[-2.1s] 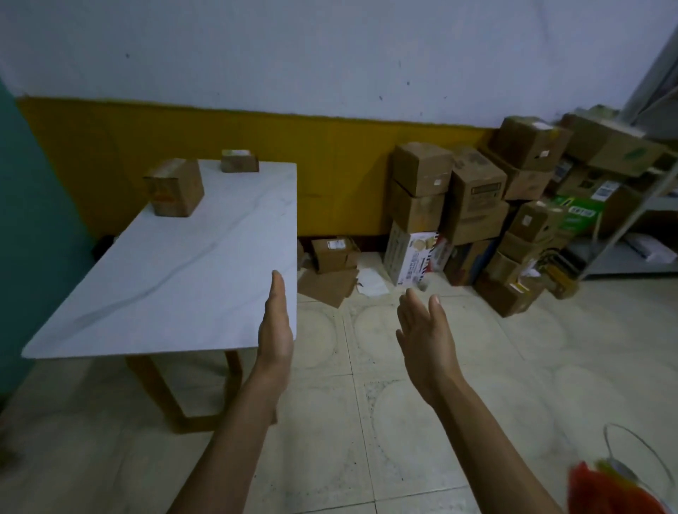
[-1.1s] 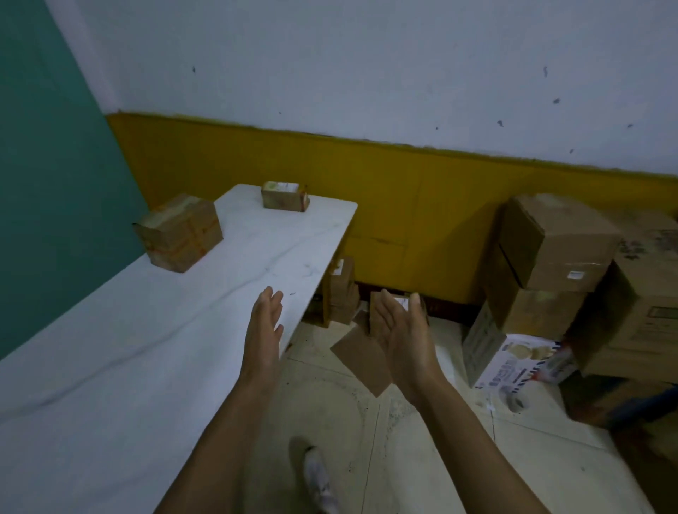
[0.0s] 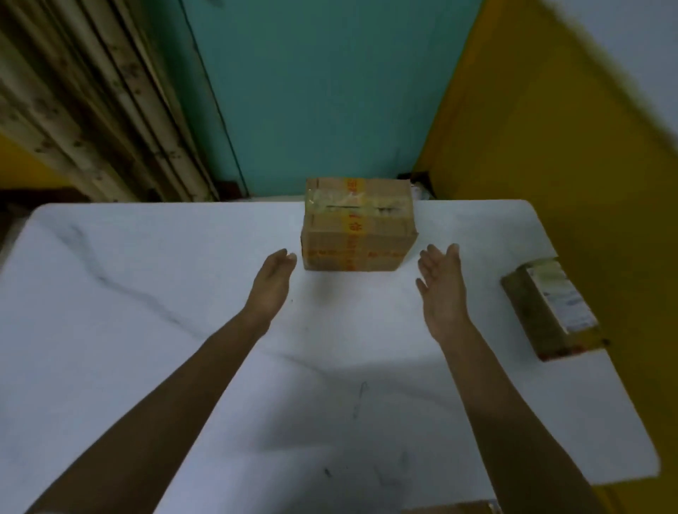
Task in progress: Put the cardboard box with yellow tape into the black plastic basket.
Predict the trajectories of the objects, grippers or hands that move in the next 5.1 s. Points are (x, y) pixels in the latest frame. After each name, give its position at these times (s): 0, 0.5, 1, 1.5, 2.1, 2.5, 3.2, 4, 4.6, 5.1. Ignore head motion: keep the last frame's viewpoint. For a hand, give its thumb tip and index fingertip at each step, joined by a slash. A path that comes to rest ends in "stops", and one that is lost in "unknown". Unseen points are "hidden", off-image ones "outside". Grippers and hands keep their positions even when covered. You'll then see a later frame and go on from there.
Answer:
large cardboard box with yellow tape: (358, 225) (354, 233) (311, 237) (255, 299) (225, 268) (267, 293) (261, 319) (196, 290) (226, 298) (178, 325)
left hand: (291, 252)/(283, 248) (303, 225)/(309, 234) (203, 249)/(227, 263) (110, 361)/(144, 350) (198, 392)/(164, 335) (199, 397)/(255, 388) (112, 414)/(183, 364) (58, 444)/(107, 368) (127, 464)/(132, 397) (89, 485)/(82, 427)
right hand: (451, 248)/(428, 247) (412, 225)/(400, 230) (417, 239)/(379, 253) (396, 289)/(322, 320) (266, 231)/(253, 257) (305, 121)/(275, 134) (254, 279)/(247, 277) (276, 356)/(265, 328) (305, 333)/(287, 319) (257, 340)/(234, 344)

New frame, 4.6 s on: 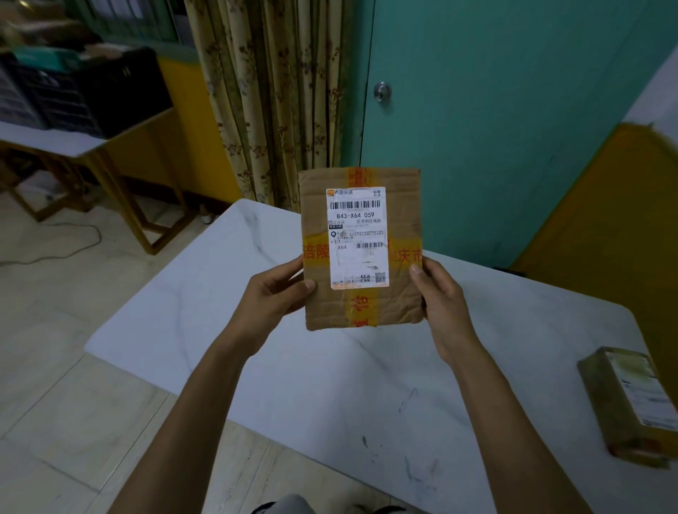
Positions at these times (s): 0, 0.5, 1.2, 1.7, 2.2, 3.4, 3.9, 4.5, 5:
large cardboard box with yellow tape: (361, 248) (325, 258) outside outside outside outside outside outside outside
left hand: (311, 279)/(320, 255) (278, 296)/(282, 271) outside outside outside outside outside outside outside
right hand: (409, 265)/(401, 255) (377, 267)/(365, 263) (12, 273)/(2, 264) outside outside outside outside outside outside

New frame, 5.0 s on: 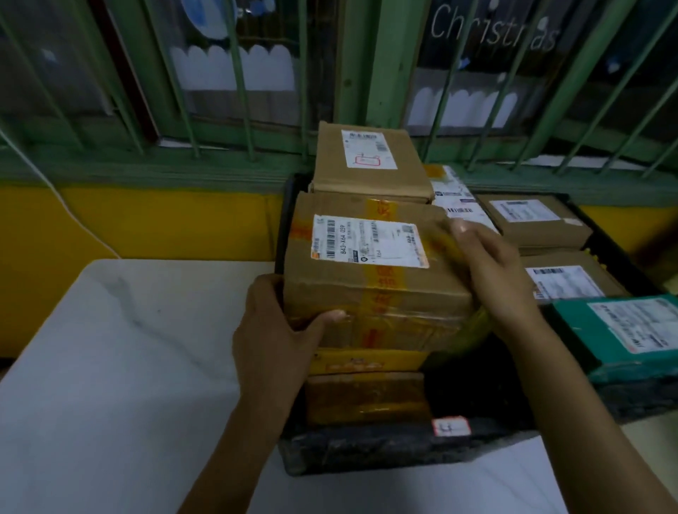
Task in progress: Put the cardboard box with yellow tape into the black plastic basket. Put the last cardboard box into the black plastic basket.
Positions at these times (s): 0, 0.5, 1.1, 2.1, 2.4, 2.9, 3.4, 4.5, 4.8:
large cardboard box with yellow tape: (376, 270) (369, 285) (404, 310) hidden hidden hidden hidden hidden hidden
left hand: (345, 310)/(292, 284) (341, 325)/(287, 301) (353, 325)/(317, 287) unknown
right hand: (452, 221)/(438, 230) (436, 247)/(432, 248) (517, 297)/(530, 269) unknown

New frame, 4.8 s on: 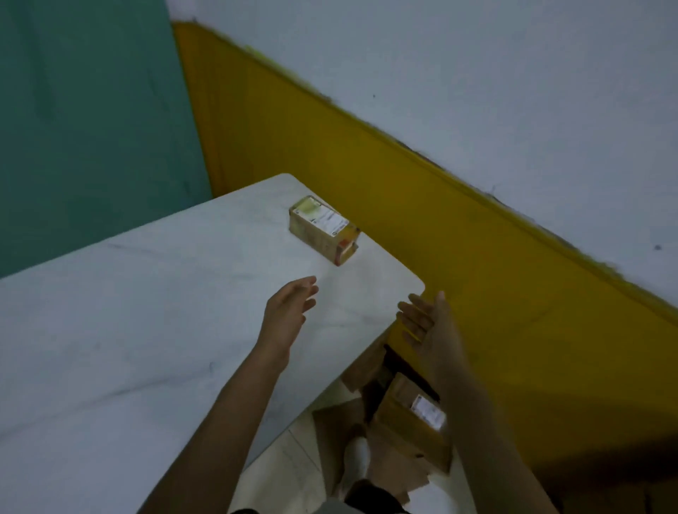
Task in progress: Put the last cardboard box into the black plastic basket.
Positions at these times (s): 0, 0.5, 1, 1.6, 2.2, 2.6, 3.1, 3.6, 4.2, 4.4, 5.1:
small narrow cardboard box with white label: (324, 229) (324, 229) (324, 229) (320, 224) (323, 191) (305, 201) (246, 250) (172, 284) (204, 282) (217, 280) (259, 257)
left hand: (306, 281)/(317, 276) (318, 254)/(320, 253) (298, 190)/(302, 190) (326, 192)/(329, 182) (296, 169)/(295, 160) (262, 224)/(277, 238) (244, 316)/(249, 305) (155, 363)/(168, 334) (221, 346)/(205, 320) (241, 342)/(220, 317) (265, 323)/(267, 307)
right hand: (436, 292)/(403, 297) (391, 258)/(377, 268) (361, 257)/(352, 268) (350, 202)/(350, 210) (344, 179)/(338, 167) (347, 207)/(340, 191) (238, 192)/(236, 180) (187, 292)/(183, 257) (228, 298)/(212, 252) (245, 294)/(228, 249) (292, 266)/(267, 248)

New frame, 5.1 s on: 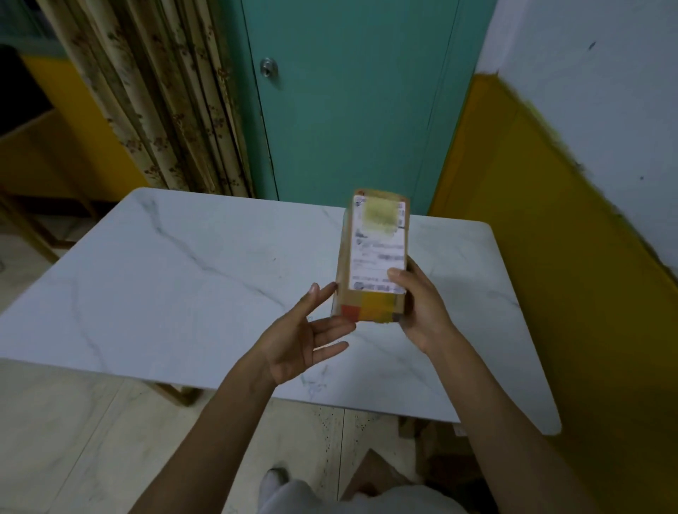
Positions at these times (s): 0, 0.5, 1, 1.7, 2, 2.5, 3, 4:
small narrow cardboard box with white label: (374, 256) (389, 266) (179, 275) outside outside outside outside outside
left hand: (324, 288)/(343, 286) (354, 315)/(362, 303) (156, 348)/(170, 326) outside outside outside outside outside
right hand: (383, 272)/(381, 252) (399, 278)/(394, 261) (198, 287)/(209, 254) outside outside outside outside outside

